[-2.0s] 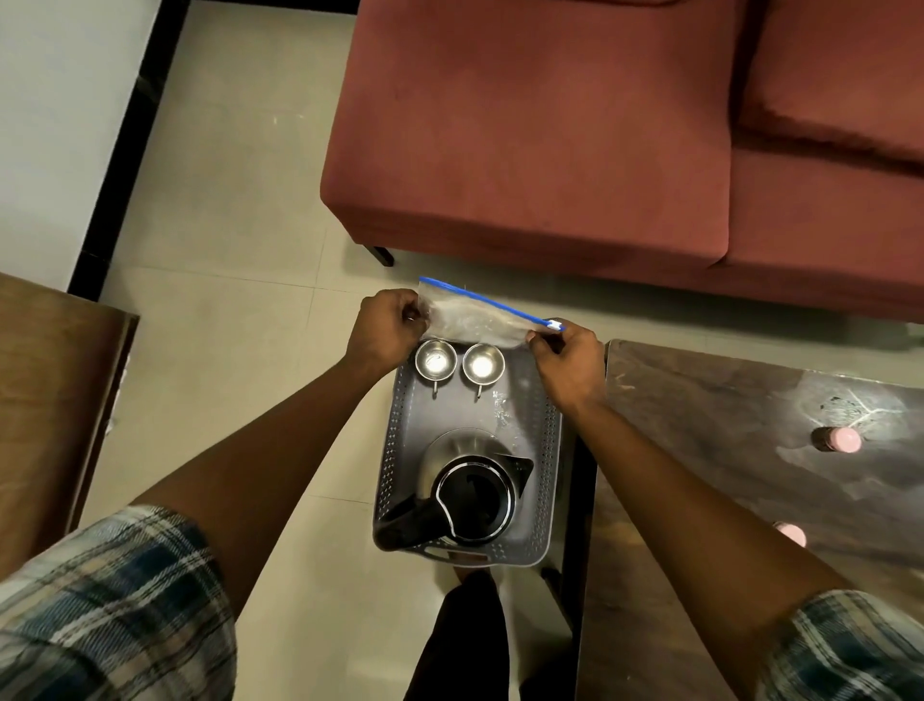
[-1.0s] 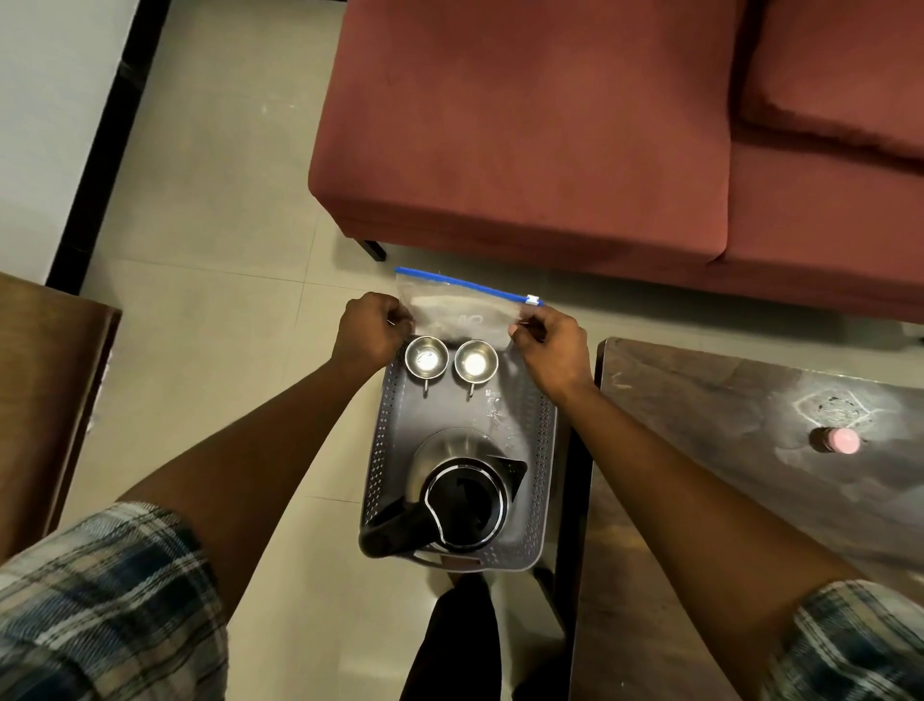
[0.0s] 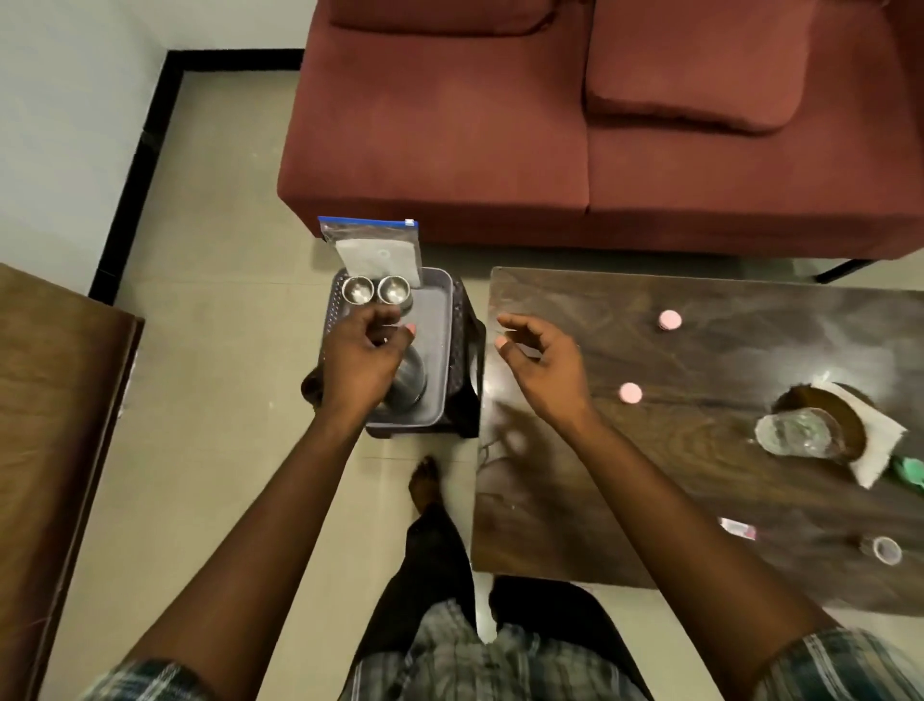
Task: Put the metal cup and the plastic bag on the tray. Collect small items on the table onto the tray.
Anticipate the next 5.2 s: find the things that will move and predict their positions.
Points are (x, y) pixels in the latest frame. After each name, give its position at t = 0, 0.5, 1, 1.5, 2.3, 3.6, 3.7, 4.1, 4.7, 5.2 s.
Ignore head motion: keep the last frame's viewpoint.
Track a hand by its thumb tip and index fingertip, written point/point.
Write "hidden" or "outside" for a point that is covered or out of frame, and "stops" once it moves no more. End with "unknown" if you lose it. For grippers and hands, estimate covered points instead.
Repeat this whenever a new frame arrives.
small bottle with bright pink cap: hidden hidden (679, 507) (679, 507) (651, 475) (357, 263) (348, 272) (347, 316) (352, 329) (352, 324)
small white and pink packet: (738, 529) (738, 529) (738, 529) (738, 529) (725, 511) (432, 297) (414, 300) (388, 324) stops
left hand: (408, 324)/(399, 311) (586, 485)/(579, 462) (638, 516)/(640, 491) (675, 520)/(680, 481) (654, 487)/(655, 459) (367, 278)/(360, 249) (355, 289)/(352, 262) (352, 323)/(352, 306) (353, 334)/(349, 322) (355, 331)/(348, 317)
right hand: (501, 338)/(498, 316) (677, 506)/(676, 478) (756, 549)/(767, 521) (778, 545)/(766, 526) (727, 524)/(732, 513) (431, 301)/(432, 290) (414, 303)/(415, 293) (394, 327)/(399, 323) (399, 330)/(396, 328) (391, 329)/(396, 329)

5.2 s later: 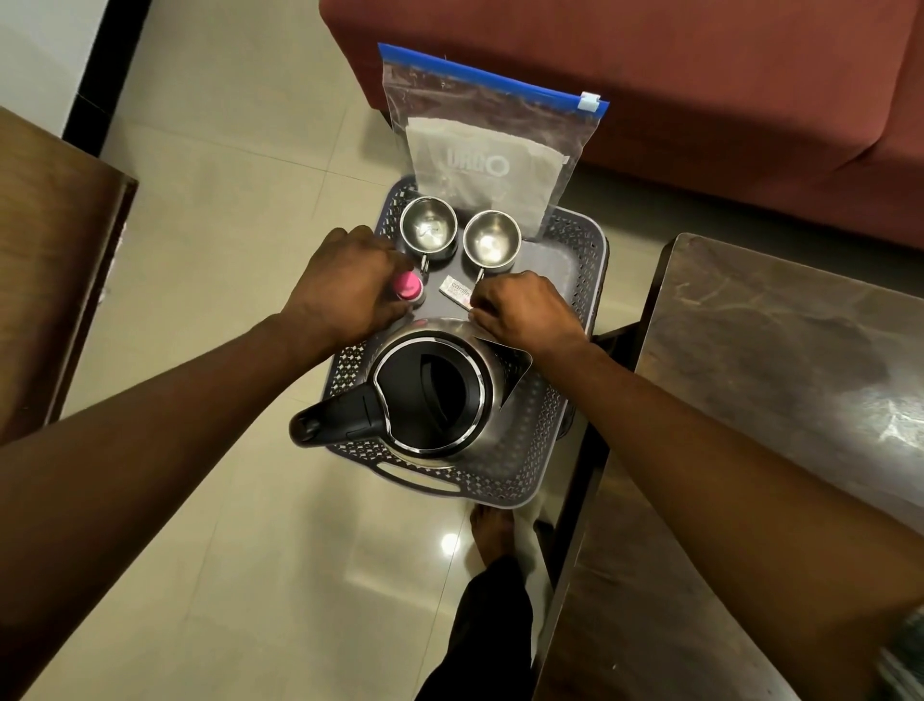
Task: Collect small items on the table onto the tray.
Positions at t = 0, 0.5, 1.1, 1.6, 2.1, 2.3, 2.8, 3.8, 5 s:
small jar with pale pink lid: (886, 540) (886, 540) (886, 540) (886, 540) (886, 540) (891, 542) (872, 525) (533, 252) (534, 263)
small jar with pale pink lid: outside outside outside outside outside outside outside (610, 289) (555, 265)
left hand: (412, 302)/(404, 272) (399, 305)/(391, 257) (674, 421)/(670, 364) outside (923, 604)/outside (905, 591)/outside (895, 550)/(907, 505) (562, 272)/(574, 227) (534, 252)/(521, 243)
right hand: (473, 307)/(479, 307) (488, 315)/(486, 313) (754, 502)/(738, 469) outside outside outside outside (620, 307)/(630, 259) (578, 271)/(579, 269)

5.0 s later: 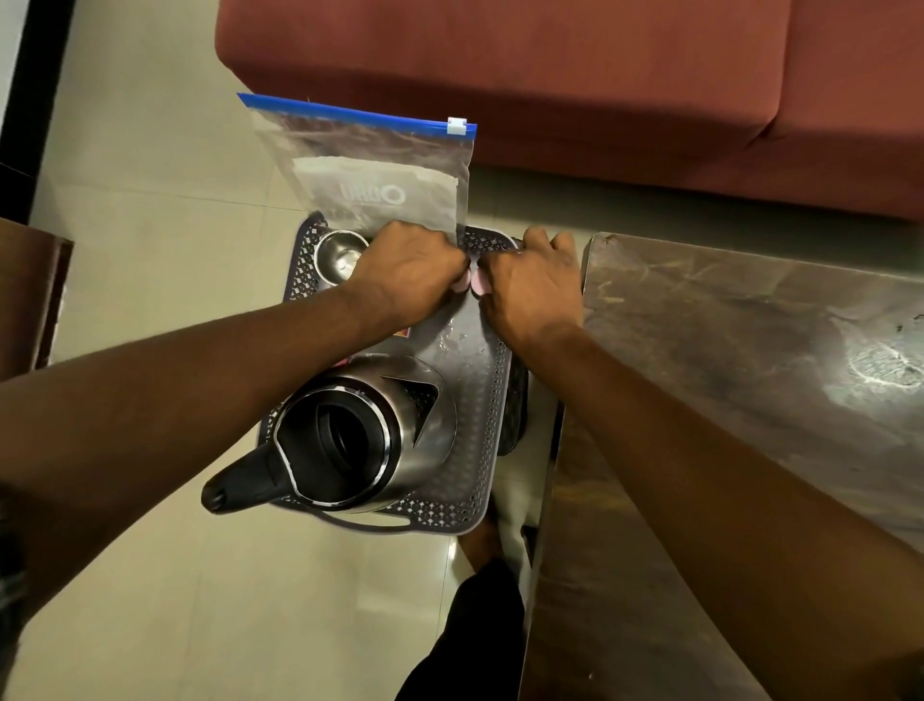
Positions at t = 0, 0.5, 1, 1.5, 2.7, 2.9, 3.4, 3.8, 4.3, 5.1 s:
tiny clear cup: outside outside outside outside outside outside outside outside (852, 646) (451, 311)
mint green scoop: outside outside outside outside outside outside outside outside outside (518, 359)
left hand: (450, 273)/(438, 265) (447, 288)/(439, 274) (735, 466)/(706, 402) outside outside outside outside outside outside/(860, 613) (450, 340)/(465, 281)
right hand: (498, 284)/(499, 283) (511, 309)/(510, 277) (783, 519)/(776, 458) outside outside outside outside outside outside (486, 370)/(522, 326)

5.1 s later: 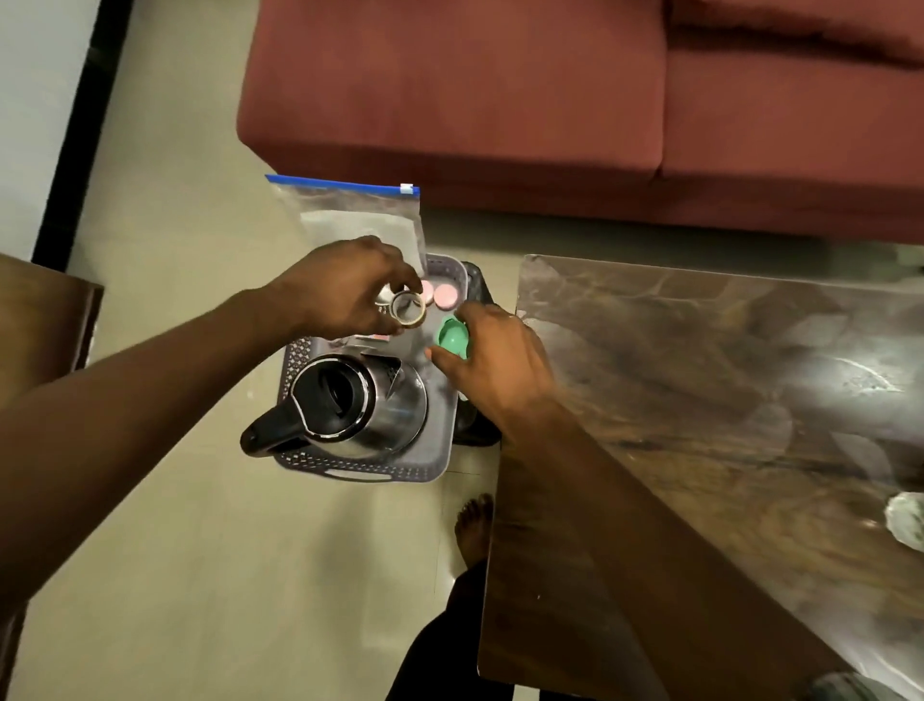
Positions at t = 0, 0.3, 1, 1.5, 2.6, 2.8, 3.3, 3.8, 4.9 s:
tiny clear cup: (407, 308) (400, 323) (409, 326) stops
mint green scoop: (453, 338) (434, 334) (435, 338) (432, 333) (451, 344) stops
left hand: (407, 327)/(416, 288) (395, 341)/(412, 307) (400, 339)/(412, 307) (401, 332)/(407, 307) (522, 418)/(507, 378) (684, 533)/(645, 468) outside outside outside
right hand: (430, 344)/(456, 316) (411, 333)/(438, 301) (423, 332)/(447, 318) (419, 328)/(445, 307) (557, 442)/(564, 407) (689, 533)/(687, 483) outside outside outside

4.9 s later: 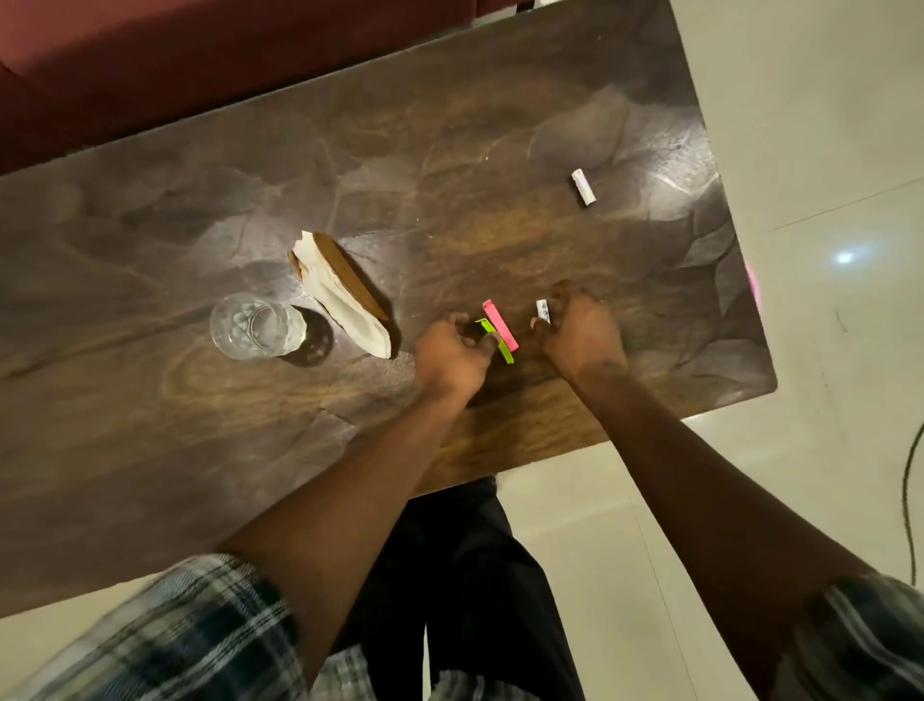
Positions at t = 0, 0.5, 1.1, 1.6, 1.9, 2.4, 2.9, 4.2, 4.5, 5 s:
lime green clip: (497, 341) (491, 344) (418, 390) (128, 514) outside outside outside outside outside outside
small white battery: (543, 311) (542, 312) (500, 379) (252, 460) outside outside outside hidden outside outside
left hand: (494, 331)/(470, 319) (494, 341)/(481, 320) (422, 388)/(404, 351) (117, 525)/(92, 479) outside outside outside outside outside outside
right hand: (539, 321)/(552, 304) (545, 321)/(548, 306) (489, 379)/(491, 362) (238, 472)/(229, 445) outside outside outside outside outside outside

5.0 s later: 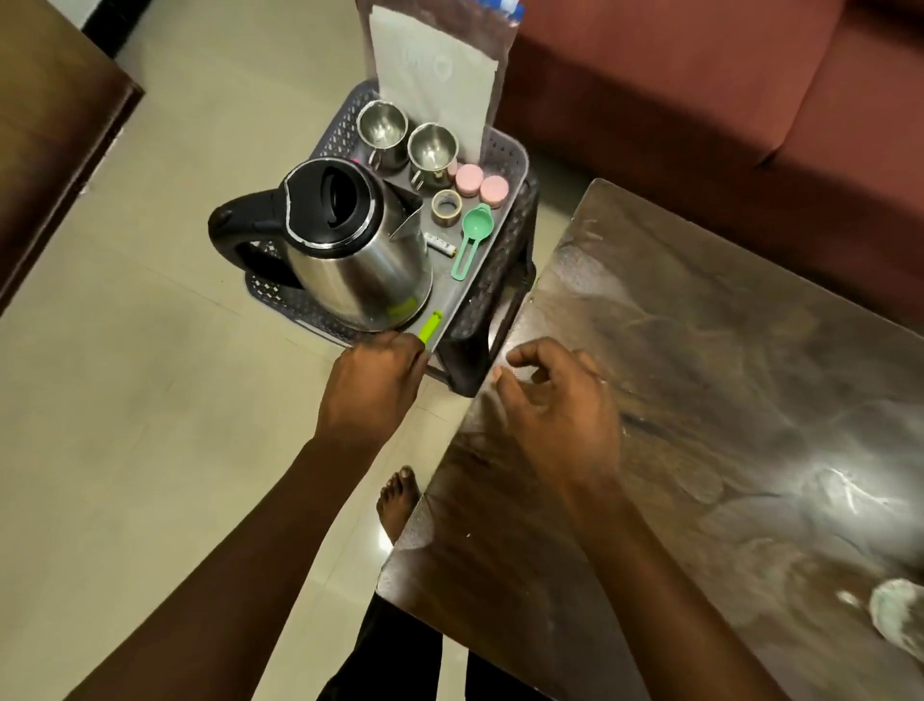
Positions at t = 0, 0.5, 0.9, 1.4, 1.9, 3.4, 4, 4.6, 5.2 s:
pink clip: outside outside outside outside outside outside outside outside (425, 404)
small white battery: outside outside outside outside outside outside outside outside (565, 422)
left hand: (422, 349)/(410, 356) (551, 598)/(534, 566) outside outside outside outside outside outside (420, 427)/(416, 406)
right hand: (505, 371)/(510, 361) (665, 640)/(653, 603) outside outside outside outside outside outside (569, 452)/(577, 425)

